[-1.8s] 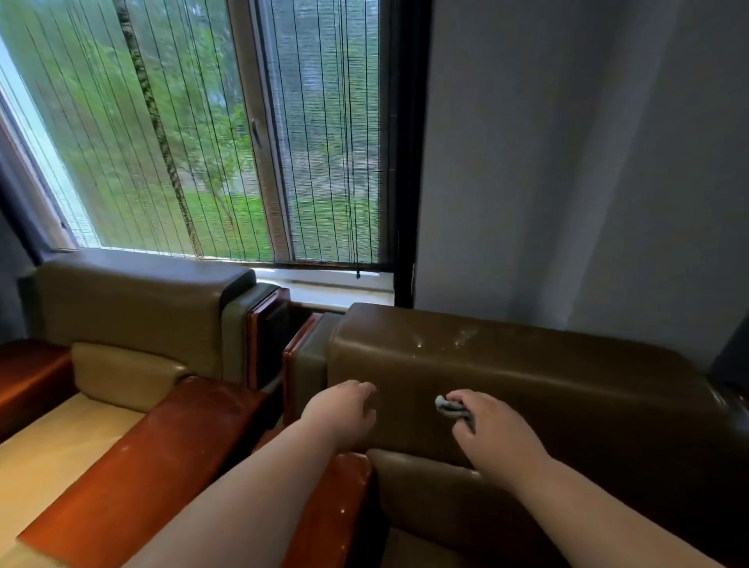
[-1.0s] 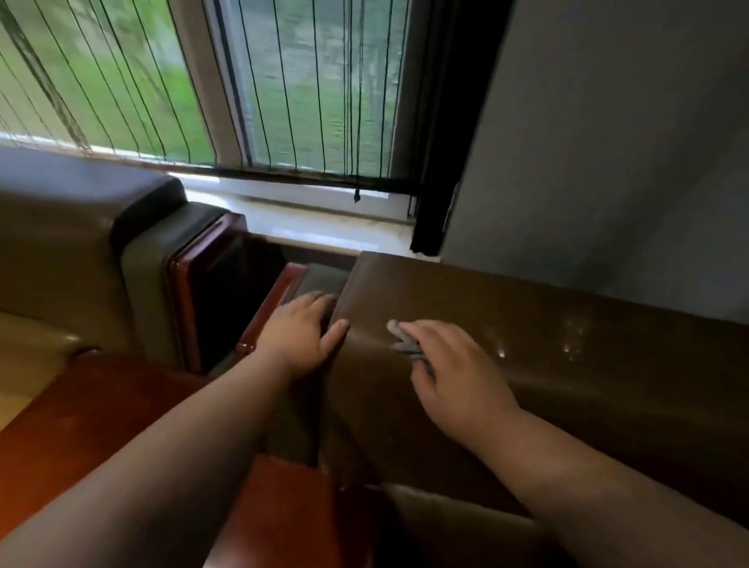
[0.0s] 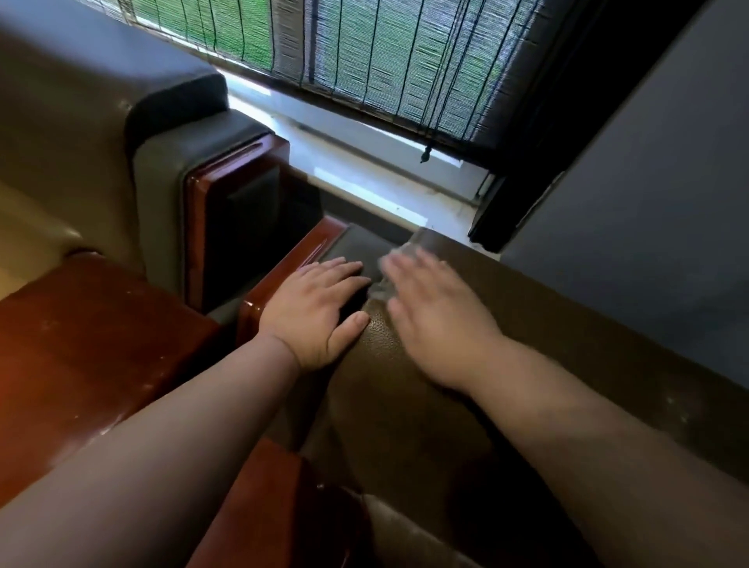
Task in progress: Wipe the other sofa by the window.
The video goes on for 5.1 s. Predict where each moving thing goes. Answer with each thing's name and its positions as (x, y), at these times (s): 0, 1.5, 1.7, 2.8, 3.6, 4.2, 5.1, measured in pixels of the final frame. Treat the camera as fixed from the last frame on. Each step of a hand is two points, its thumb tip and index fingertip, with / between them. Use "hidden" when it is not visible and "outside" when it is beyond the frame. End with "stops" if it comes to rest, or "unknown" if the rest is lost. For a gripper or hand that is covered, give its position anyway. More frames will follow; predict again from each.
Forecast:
small grey cloth: (390, 272) (480, 363) (539, 310) (599, 404) (615, 353) (711, 430) (734, 467)
left hand: (370, 309)/(364, 279) (484, 305)/(485, 272) (477, 308)/(469, 273) (484, 314)/(472, 270) (550, 361)/(537, 318) (557, 362)/(539, 318) (653, 403)/(621, 345)
right hand: (393, 297)/(388, 255) (501, 384)/(484, 320) (542, 305)/(557, 281) (611, 421)/(611, 370) (626, 369)/(615, 326) (721, 431)/(731, 386) (738, 486)/(737, 427)

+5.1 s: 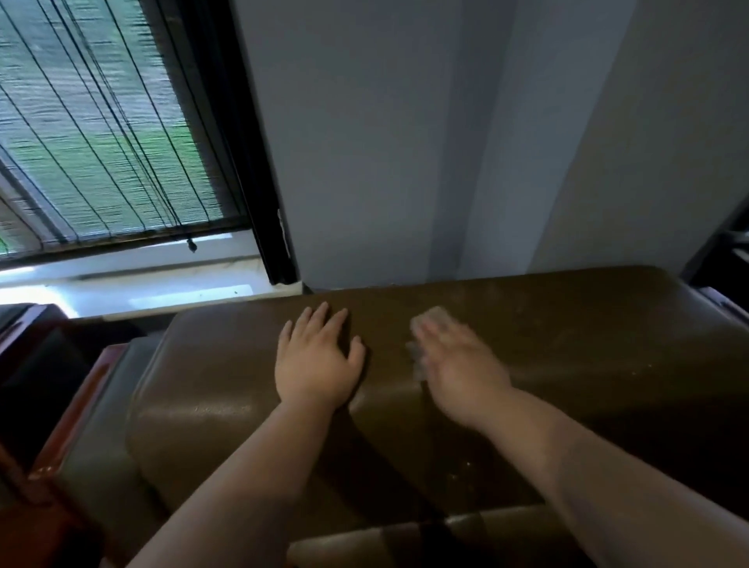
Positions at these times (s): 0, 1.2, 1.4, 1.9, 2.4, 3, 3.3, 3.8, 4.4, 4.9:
small grey cloth: (421, 342) (456, 321) (458, 339) (525, 330) (538, 294) (490, 313) (531, 315) (560, 341) (675, 301) (650, 275)
left hand: (361, 335)/(343, 308) (354, 335)/(340, 310) (354, 335)/(340, 311) (453, 315)/(428, 297) (468, 329)/(444, 302) (468, 327)/(446, 298) (467, 329)/(444, 303) (484, 324)/(452, 304) (544, 324)/(516, 297) (543, 324)/(517, 296)
right hand: (422, 353)/(416, 316) (458, 338)/(453, 307) (466, 368)/(449, 334) (532, 356)/(517, 322) (545, 298)/(543, 271) (505, 328)/(486, 298) (537, 333)/(528, 306) (570, 365)/(553, 334) (676, 316)/(675, 291) (659, 271)/(663, 261)

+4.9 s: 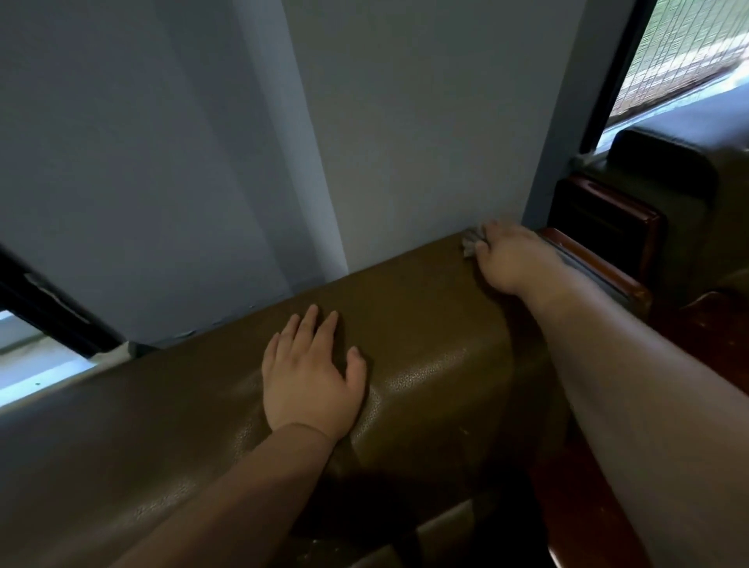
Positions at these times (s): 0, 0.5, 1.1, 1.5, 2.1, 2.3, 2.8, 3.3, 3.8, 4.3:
small grey cloth: (474, 241) (532, 312) (442, 432) (437, 429) (454, 445) (540, 400) (512, 418) (494, 392) (477, 413) (472, 416)
left hand: (352, 344)/(331, 311) (353, 346)/(338, 310) (355, 345)/(338, 309) (362, 346)/(348, 312) (457, 410)/(490, 358) (453, 409)/(484, 355) (453, 407)/(481, 354) (452, 401)/(475, 341) (451, 398)/(479, 351) (391, 426)/(414, 367)
right hand: (477, 236)/(485, 221) (510, 337)/(540, 305) (403, 450)/(450, 410) (403, 441)/(461, 409) (444, 454)/(490, 424) (541, 404)/(574, 401) (509, 427)/(536, 410) (481, 401)/(524, 371) (478, 418)/(513, 384) (458, 414)/(501, 401)

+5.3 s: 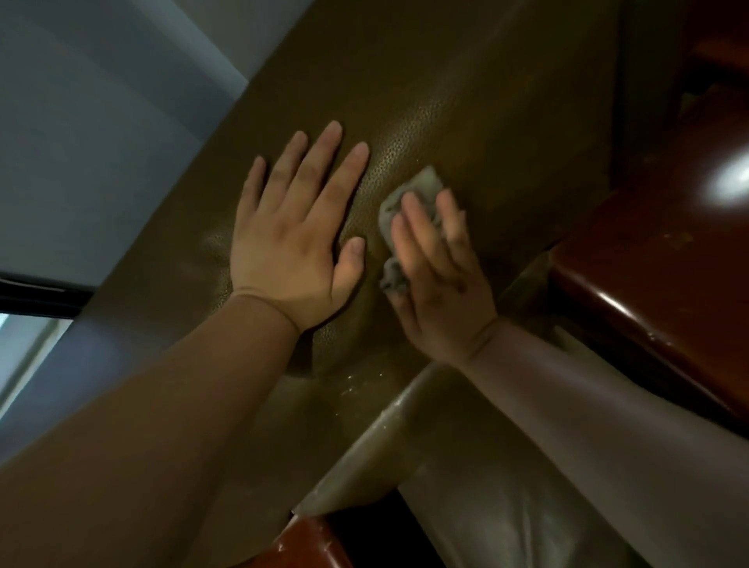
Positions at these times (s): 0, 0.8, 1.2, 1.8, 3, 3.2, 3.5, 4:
small grey cloth: (403, 217) (366, 324) (339, 338) (438, 310) (376, 380) (174, 417) (395, 376) (323, 441)
left hand: (360, 224)/(351, 144) (356, 259)/(355, 172) (302, 334)/(298, 260) (313, 341)/(300, 263) (196, 465)/(168, 401) (193, 470)/(160, 401) (188, 465)/(145, 398) (183, 472)/(136, 412)
right hand: (391, 280)/(398, 212) (343, 357)/(384, 304) (315, 382)/(335, 333) (417, 316)/(456, 285) (357, 394)/(391, 360) (174, 465)/(180, 398) (365, 382)/(404, 353) (293, 460)/(329, 426)

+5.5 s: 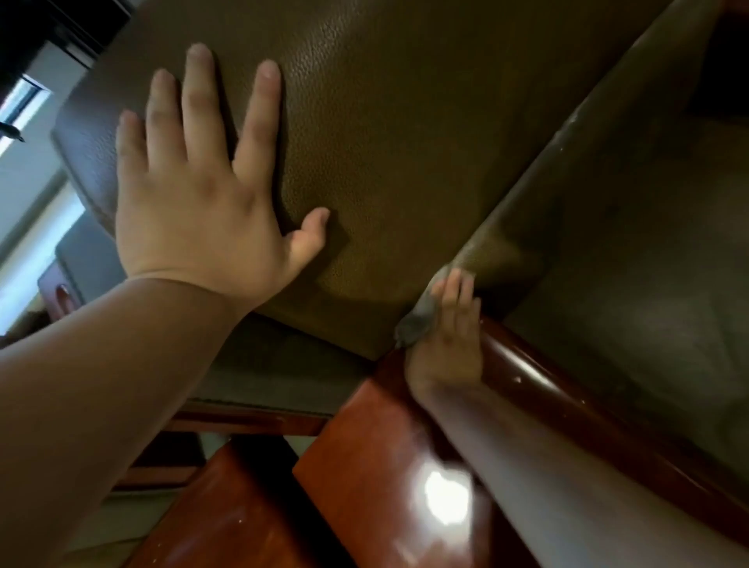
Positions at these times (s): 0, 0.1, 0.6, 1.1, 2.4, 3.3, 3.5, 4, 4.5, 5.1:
small grey cloth: (420, 313) (450, 282) (403, 345) (383, 398) (540, 172) (532, 181) (598, 125) (561, 164) (584, 125) (607, 74)
left hand: (316, 197)/(250, 60) (319, 196)/(252, 62) (318, 199)/(251, 65) (324, 202)/(260, 70) (486, 256)/(499, 190) (492, 263)/(497, 203) (495, 261)/(497, 196) (494, 263)/(502, 199) (545, 237)/(550, 165) (550, 237)/(547, 169)
right hand: (425, 328)/(447, 285) (460, 297)/(478, 249) (404, 361)/(417, 313) (410, 396)/(393, 350) (547, 190)/(558, 142) (526, 206)/(531, 168) (592, 139)/(630, 102) (549, 194)/(572, 142) (580, 150)/(593, 104) (609, 71)/(629, 43)

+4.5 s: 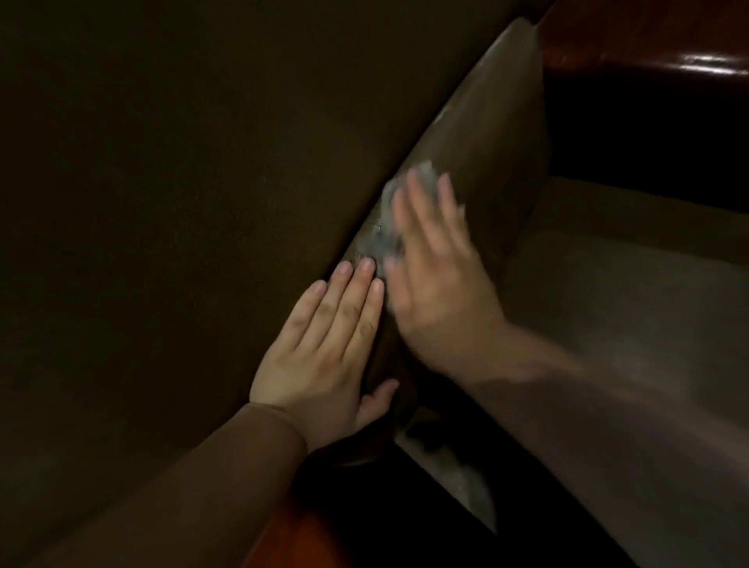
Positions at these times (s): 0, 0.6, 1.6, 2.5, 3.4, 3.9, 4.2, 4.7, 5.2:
small grey cloth: (391, 223) (408, 157) (422, 171) (477, 77) (466, 82) (501, 162) (545, 136) (503, 199) (467, 276)
left hand: (383, 368)/(363, 277) (386, 370)/(362, 280) (383, 364)/(367, 275) (443, 232)/(428, 146) (457, 229)/(428, 148) (454, 253)/(446, 161) (449, 258)/(459, 174) (452, 251)/(460, 167) (454, 246)/(458, 165)
right hand: (390, 257)/(399, 194) (398, 157)/(431, 117) (414, 202)/(438, 147) (485, 79)/(509, 36) (480, 79)/(502, 33) (481, 181)/(514, 141) (541, 136)/(558, 137) (492, 209)/(506, 195) (439, 307)/(469, 269)

